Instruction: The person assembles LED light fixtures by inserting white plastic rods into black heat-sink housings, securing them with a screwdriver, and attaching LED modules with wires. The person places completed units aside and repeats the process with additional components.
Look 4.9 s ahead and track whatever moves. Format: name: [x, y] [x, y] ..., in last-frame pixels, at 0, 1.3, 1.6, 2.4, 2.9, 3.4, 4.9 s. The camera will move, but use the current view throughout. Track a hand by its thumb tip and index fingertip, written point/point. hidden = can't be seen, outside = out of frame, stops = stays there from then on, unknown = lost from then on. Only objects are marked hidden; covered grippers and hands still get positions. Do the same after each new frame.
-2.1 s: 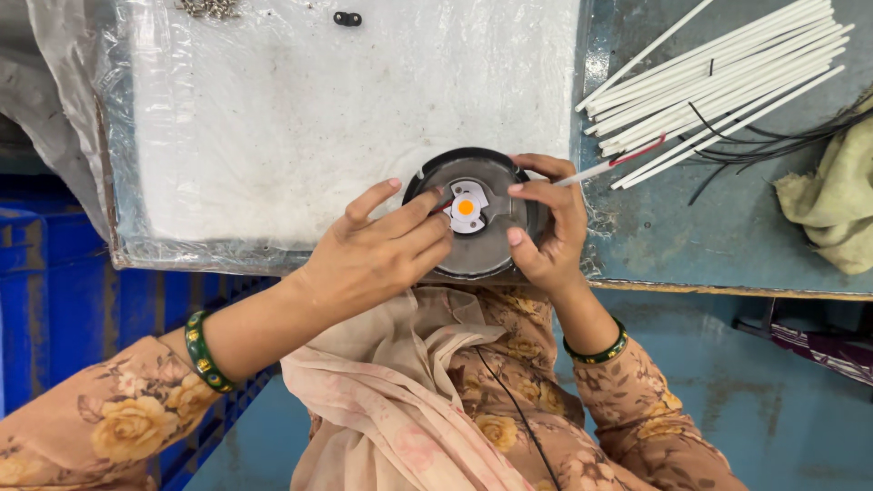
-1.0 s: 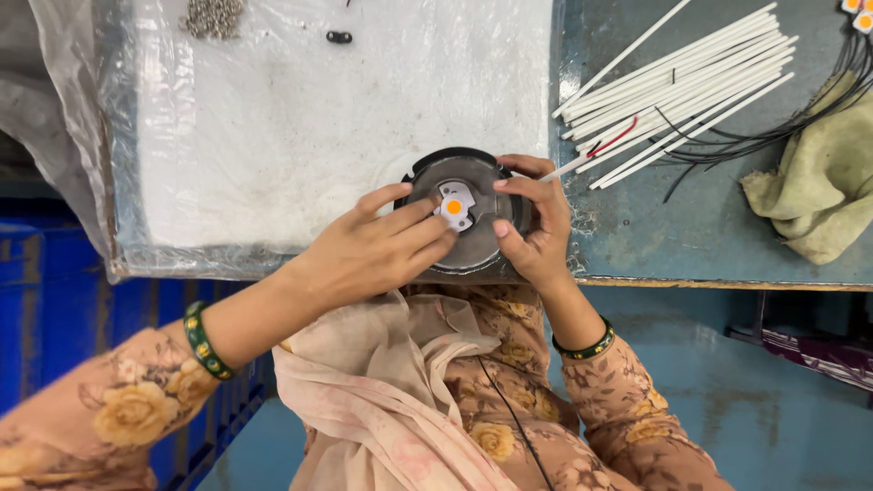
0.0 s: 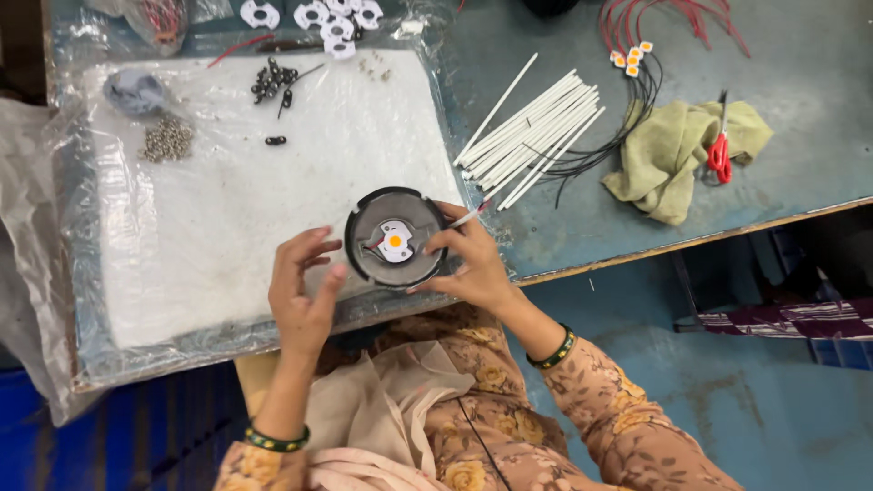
black housing with fitted LED and sleeved wire: [396, 239] outside outside outside outside outside hidden
empty black heat-sink housing: hidden hidden hidden outside outside hidden [486, 81]
left hand: [342, 262]/[323, 234] [381, 300]/[372, 285] [378, 290]/[368, 275] [462, 284]/[430, 245] unknown
right hand: [420, 287]/[433, 248] outside outside unknown

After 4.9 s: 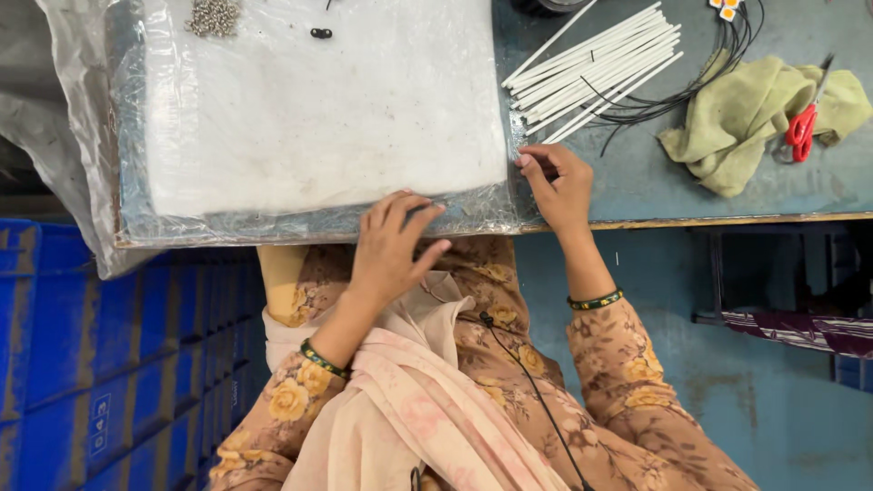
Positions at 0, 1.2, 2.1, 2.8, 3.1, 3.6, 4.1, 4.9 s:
empty black heat-sink housing: [552, 3] [552, 3] [446, 92] [419, 149] [413, 149] [415, 146] [406, 149] [385, 155]
left hand: [443, 240]/[434, 208] [451, 245]/[440, 211] [449, 247]/[419, 203] [428, 258]/[400, 206] [400, 214]/[347, 130] [404, 202]/[356, 121] [394, 199]/[351, 121] [380, 204]/[341, 132]
right hand: [527, 155]/[525, 148] [539, 146]/[537, 142] [469, 149]/[484, 116] [431, 218]/[469, 109] [426, 221]/[463, 108] [427, 211]/[459, 110] [417, 210]/[448, 109] [583, 78]/[584, 74]

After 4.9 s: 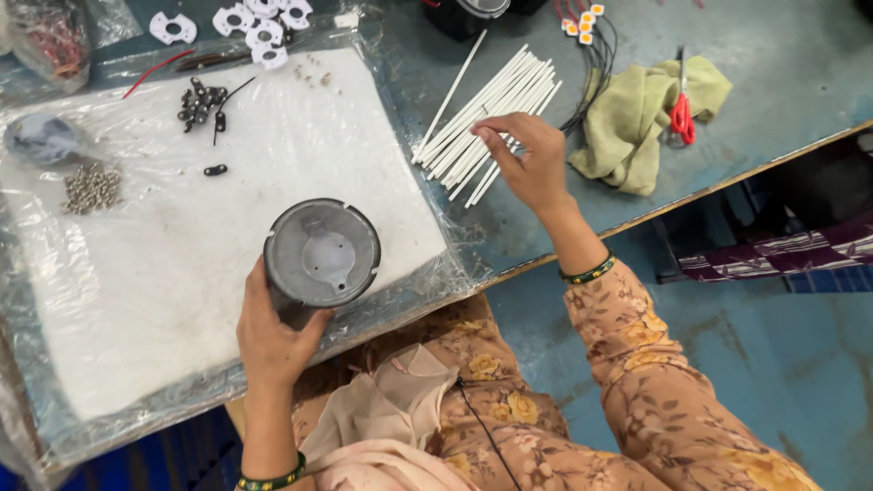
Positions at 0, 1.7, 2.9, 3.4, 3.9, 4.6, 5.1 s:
LED chip with red and black wires: hidden hidden [420, 315] [419, 319] [422, 313] [419, 288] [407, 303]
white plastic LED holder: hidden hidden hidden hidden [265, 18] [351, 299] [376, 318]
left hand: [331, 305]/[268, 252] [346, 307]/[264, 239] [277, 169]/[274, 152] [269, 8]/outside [281, 20]/[271, 1] [343, 296]/[349, 282] [398, 335]/[372, 296]
right hand: [484, 131]/[483, 127] [694, 13]/[678, 25] [417, 282]/[416, 286] [418, 288]/[417, 295] [418, 281]/[417, 290] [427, 254]/[432, 269] [415, 267]/[424, 287]

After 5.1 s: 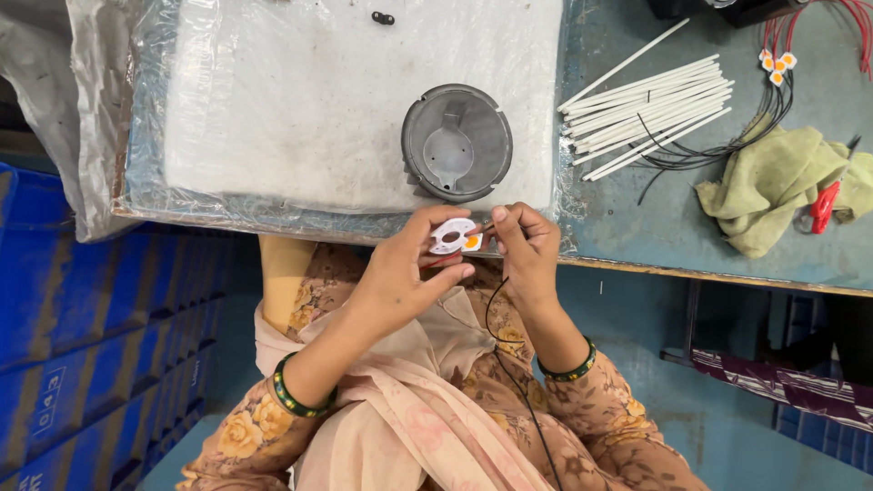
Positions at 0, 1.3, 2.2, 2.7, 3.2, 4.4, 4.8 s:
LED chip with red and black wires: [472, 241] [442, 254] [445, 262] [445, 266] [437, 266] [333, 152] [337, 156]
white plastic LED holder: [452, 236] [442, 253] [443, 261] [444, 265] [437, 266] [331, 151] [335, 155]
left hand: [464, 262]/[458, 214] [428, 238]/[443, 239] [378, 241]/[365, 235] [427, 270]/[428, 264] [419, 269]/[428, 249] [322, 163]/[315, 143] [329, 170]/[323, 146]
right hand: [498, 212]/[495, 235] [453, 258]/[464, 263] [451, 260]/[450, 249] [453, 266]/[451, 254] [447, 266]/[446, 256] outside outside

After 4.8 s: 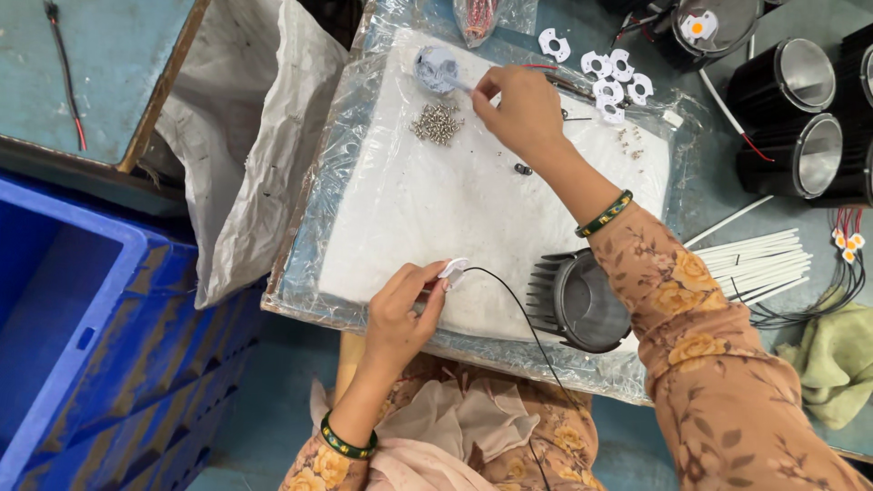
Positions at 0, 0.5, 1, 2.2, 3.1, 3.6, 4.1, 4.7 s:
small grey paste applicator stick: [461, 86] [453, 60] [449, 52] [449, 62] [448, 60] [447, 46] [450, 50] [464, 29]
right hand: [473, 98]/[481, 96] [464, 56]/[470, 50] [457, 47]/[467, 45] [456, 53]/[459, 51] [464, 46]/[464, 47] [468, 41]/[467, 34] [477, 51]/[473, 33] [488, 30]/[483, 39]

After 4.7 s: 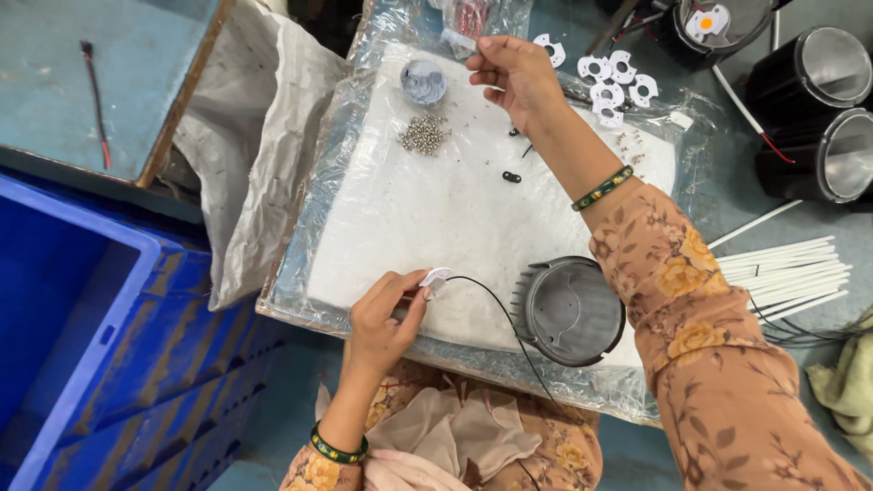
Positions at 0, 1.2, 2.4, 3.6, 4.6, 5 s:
LED chip with red and black wires: [436, 281] [494, 348] [555, 361] [549, 376] [514, 387] [445, 388]
white plastic LED holder: [435, 280] [494, 346] [554, 361] [549, 376] [514, 387] [445, 388]
small grey paste applicator stick: [460, 41] [545, 345] [575, 363] [575, 378] [536, 170] [446, 68]
left hand: [425, 287]/[425, 268] [475, 352]/[481, 330] [532, 365]/[548, 334] [530, 382]/[542, 350] [501, 388]/[511, 368] [434, 393]/[445, 371]
right hand: [483, 40]/[481, 49] [593, 342]/[581, 335] [606, 368]/[609, 353] [601, 393]/[613, 389] [549, 176]/[550, 173] [456, 66]/[462, 61]

